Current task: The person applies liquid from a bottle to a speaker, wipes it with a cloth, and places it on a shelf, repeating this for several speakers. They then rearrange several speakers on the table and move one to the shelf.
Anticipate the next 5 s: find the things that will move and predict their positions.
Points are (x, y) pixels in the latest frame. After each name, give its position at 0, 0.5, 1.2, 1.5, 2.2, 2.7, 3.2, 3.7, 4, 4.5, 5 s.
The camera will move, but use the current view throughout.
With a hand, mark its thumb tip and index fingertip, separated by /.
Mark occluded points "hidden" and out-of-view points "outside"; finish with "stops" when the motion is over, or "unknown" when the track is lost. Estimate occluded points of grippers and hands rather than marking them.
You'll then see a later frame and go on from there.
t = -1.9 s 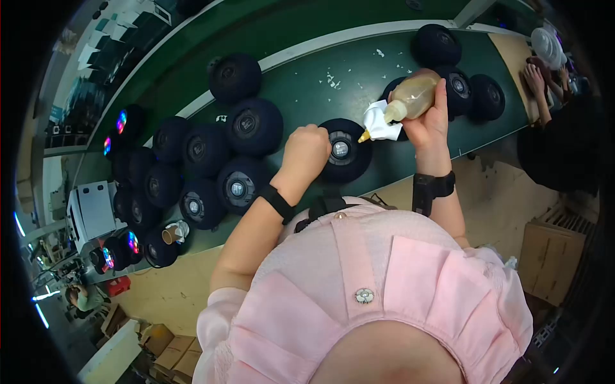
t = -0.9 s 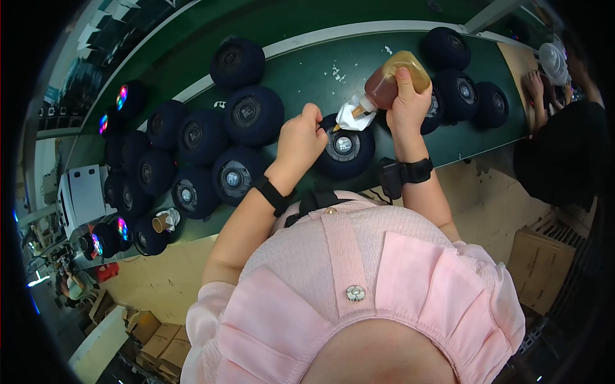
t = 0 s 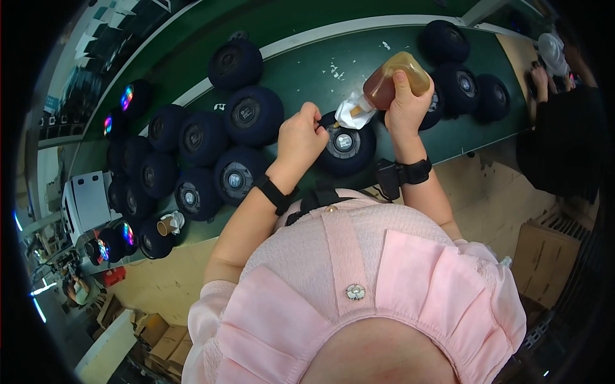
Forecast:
glue bottle with white tissue on its nozzle: (390, 84) (420, 98) (411, 89) (384, 79) (378, 84) (421, 98) (435, 110) (404, 79) (394, 75) (418, 86) (441, 102)
round navy fabric speaker: (345, 144) (343, 144) (344, 150) (346, 150) (347, 150) (348, 137) (347, 135) (353, 141) (354, 140) (355, 135) (360, 122)
left hand: (318, 127)/(315, 117) (319, 137)/(311, 119) (319, 129)/(312, 118) (320, 131)/(312, 120) (320, 132)/(311, 123) (325, 139)/(313, 131) (338, 118)/(343, 110) (326, 125)/(317, 113) (327, 124)/(317, 114) (329, 126)/(318, 117) (348, 105)/(342, 94)
right hand: (397, 71)/(415, 66) (452, 85)/(431, 78) (429, 76)/(424, 68) (391, 63)/(401, 58) (367, 82)/(399, 58) (450, 84)/(427, 77) (465, 101)/(446, 92) (414, 66)/(420, 63) (396, 62)/(417, 58) (436, 76)/(439, 70) (472, 96)/(449, 85)

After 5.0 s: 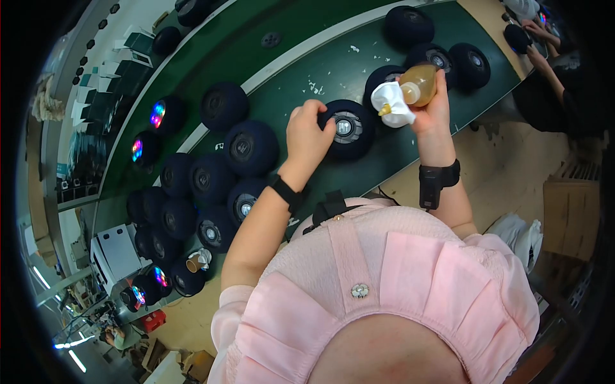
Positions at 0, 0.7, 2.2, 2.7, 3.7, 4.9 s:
glue bottle with white tissue on its nozzle: (415, 87) (380, 66) (430, 92) (446, 88) (458, 67) (447, 90)
round navy fabric speaker: (346, 130) (348, 130) (330, 87) (339, 67) stops
round navy speaker with colored lights: (168, 115) (168, 115) (168, 115) (168, 115) (150, 96) (154, 233)
round navy speaker with colored lights: (146, 150) (146, 150) (146, 150) (146, 150) (146, 150) (158, 116)
left hand: (327, 118)/(318, 109) (319, 117)/(306, 108) (324, 109)/(302, 79) (249, 57)/(230, 53) (179, 82)/(151, 94) (139, 111)/(149, 118)
right hand: (442, 72)/(418, 68) (387, 52)/(396, 50) (453, 77)/(428, 76) (469, 76)/(447, 73) (474, 59)/(455, 58) (467, 72)/(446, 70)

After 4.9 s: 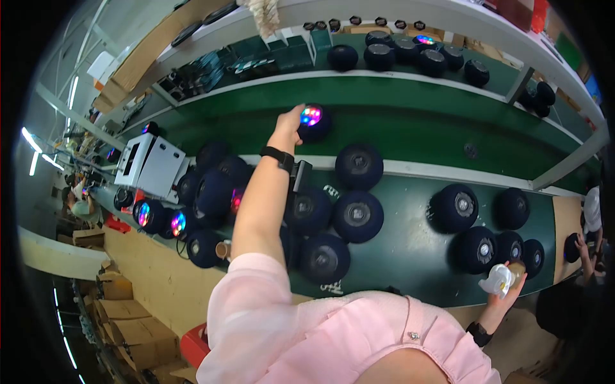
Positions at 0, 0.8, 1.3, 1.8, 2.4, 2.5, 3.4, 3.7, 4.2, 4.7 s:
glue bottle with white tissue on its nozzle: (507, 276) (505, 272) (497, 278) (498, 275) (504, 267) (502, 272) (512, 294) (510, 293) stops
round navy speaker with colored lights: (313, 123) (340, 110) (370, 117) (360, 115) (443, 94) stops
small black disc: hidden (322, 98) (334, 98) (348, 99) hidden hidden (429, 92) (433, 81) (371, 90) (370, 107)
left hand: (305, 103)/(302, 114) (351, 117)/(330, 99) (365, 136)/(354, 109) (371, 121)/(347, 116) (369, 121)/(349, 106) (377, 109)/(355, 92) (425, 97)/(420, 91) (425, 82)/(420, 76) (371, 85)/(358, 88) (417, 87)/(408, 96)
right hand: (527, 272)/(516, 262) (521, 265)/(511, 260) (517, 272)/(505, 266) (515, 268)/(501, 262) (525, 260)/(511, 254) (523, 264)/(510, 258) (532, 289)/(524, 281) (530, 289)/(521, 280) stops

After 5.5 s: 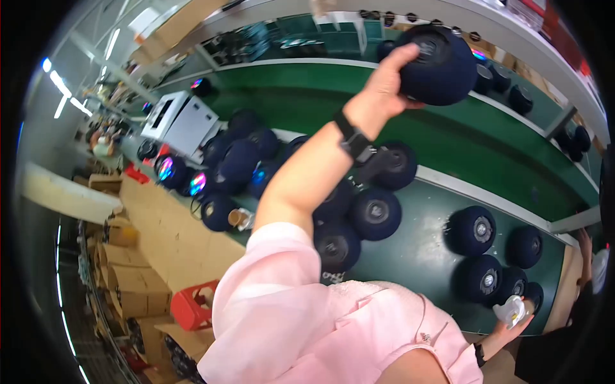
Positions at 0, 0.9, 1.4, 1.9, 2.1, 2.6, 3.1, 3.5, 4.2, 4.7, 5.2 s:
glue bottle with white tissue on its nozzle: (520, 309) (510, 300) (514, 297) (490, 288) (478, 281) (464, 265) (474, 272) (474, 274) (456, 269) (469, 275) (515, 284)
round navy speaker with colored lights: (435, 65) (335, 203) (216, 149) (212, 153) (215, 157) stops
round navy fabric speaker: (374, 213) (374, 213) (374, 213) (374, 213) (374, 213) (374, 213) (395, 240) (409, 254) (407, 254) (407, 257) (412, 260)
round navy fabric speaker: (479, 278) (479, 278) (479, 278) (479, 278) (479, 278) (479, 278) (479, 278) (479, 278) (479, 278) (491, 281) (531, 287)
round navy fabric speaker: (510, 285) (510, 285) (510, 285) (510, 285) (510, 285) (510, 285) (510, 285) (510, 285) (510, 285) (510, 285) (549, 292)
left hand: (415, 49)/(424, 54) (332, 189)/(333, 175) (221, 148)/(195, 126) (215, 151)/(199, 142) (213, 156)/(207, 150) (367, 269)/(377, 244) (400, 245)/(393, 215) (414, 245)/(416, 233) (414, 243)/(415, 235) (407, 248)/(419, 234) (405, 248)/(413, 241)
right hand: (532, 314)/(524, 300) (526, 301)/(519, 285) (531, 297)/(524, 281) (512, 280)/(499, 268) (502, 273)/(488, 261) (489, 258)/(472, 247) (497, 266)/(483, 256) (499, 269)/(486, 259) (481, 259)/(466, 252) (488, 269)/(477, 263) (524, 288)/(521, 278)

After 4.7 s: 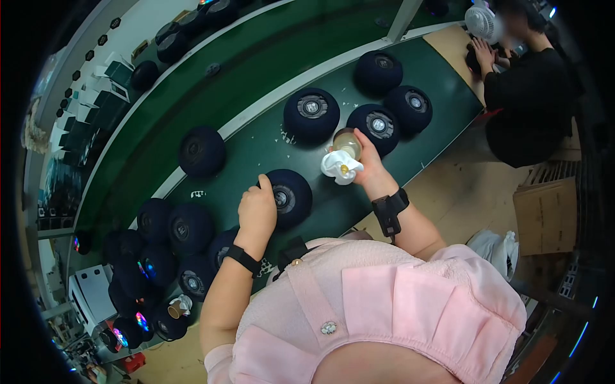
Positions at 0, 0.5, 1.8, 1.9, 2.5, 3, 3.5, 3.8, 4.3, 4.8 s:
glue bottle with white tissue on its nozzle: (345, 151) (401, 109) (333, 141) (330, 139) (312, 138) (315, 140) (335, 141) (343, 138) (333, 128) (319, 131)
round navy fabric speaker: (284, 198) (291, 195) (293, 186) (293, 186) (293, 185) (294, 185) (292, 185) (294, 185) (300, 193) (304, 193)
round navy fabric speaker: (374, 131) (420, 94) stops
round navy fabric speaker: (408, 109) (441, 79) stops
left hand: (264, 198)/(259, 179) (262, 200)/(260, 189) (294, 217)/(284, 211) (296, 218)/(284, 214) (296, 215)/(283, 212) (295, 212)/(283, 210) (295, 209)/(286, 201) (277, 177)/(277, 167) (268, 190)/(260, 187) (272, 192)/(263, 191)
right hand: (354, 128)/(340, 136) (414, 101)/(401, 98) (348, 119)/(337, 120) (342, 117)/(336, 115) (314, 122)/(321, 116) (314, 131)/(331, 115) (355, 119)/(340, 123) (360, 116)/(346, 120) (341, 110)/(342, 107) (319, 119)/(332, 110)

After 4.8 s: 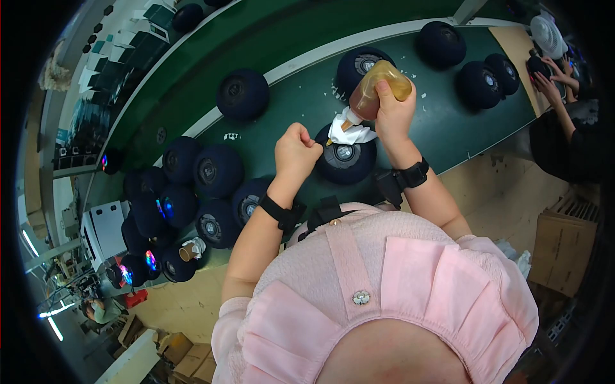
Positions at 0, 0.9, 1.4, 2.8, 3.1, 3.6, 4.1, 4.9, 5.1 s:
glue bottle with white tissue on its nozzle: (376, 92) (408, 100) (407, 104) (372, 90) (376, 90) (401, 98) (420, 112) (411, 103) (404, 99)
left hand: (313, 146)/(305, 143) (324, 155)/(313, 155) (327, 134)/(329, 124) (320, 141)/(309, 130) (319, 140)/(308, 132) (322, 146)/(309, 137) (341, 133)/(345, 121) (325, 143)/(314, 131) (325, 146)/(313, 135)
right hand: (379, 79)/(392, 74) (436, 84)/(418, 82) (431, 88)/(415, 87) (363, 86)/(393, 66) (369, 85)/(399, 66) (428, 81)/(411, 79) (440, 99)/(420, 95) (434, 88)/(422, 84) (420, 84)/(418, 81)

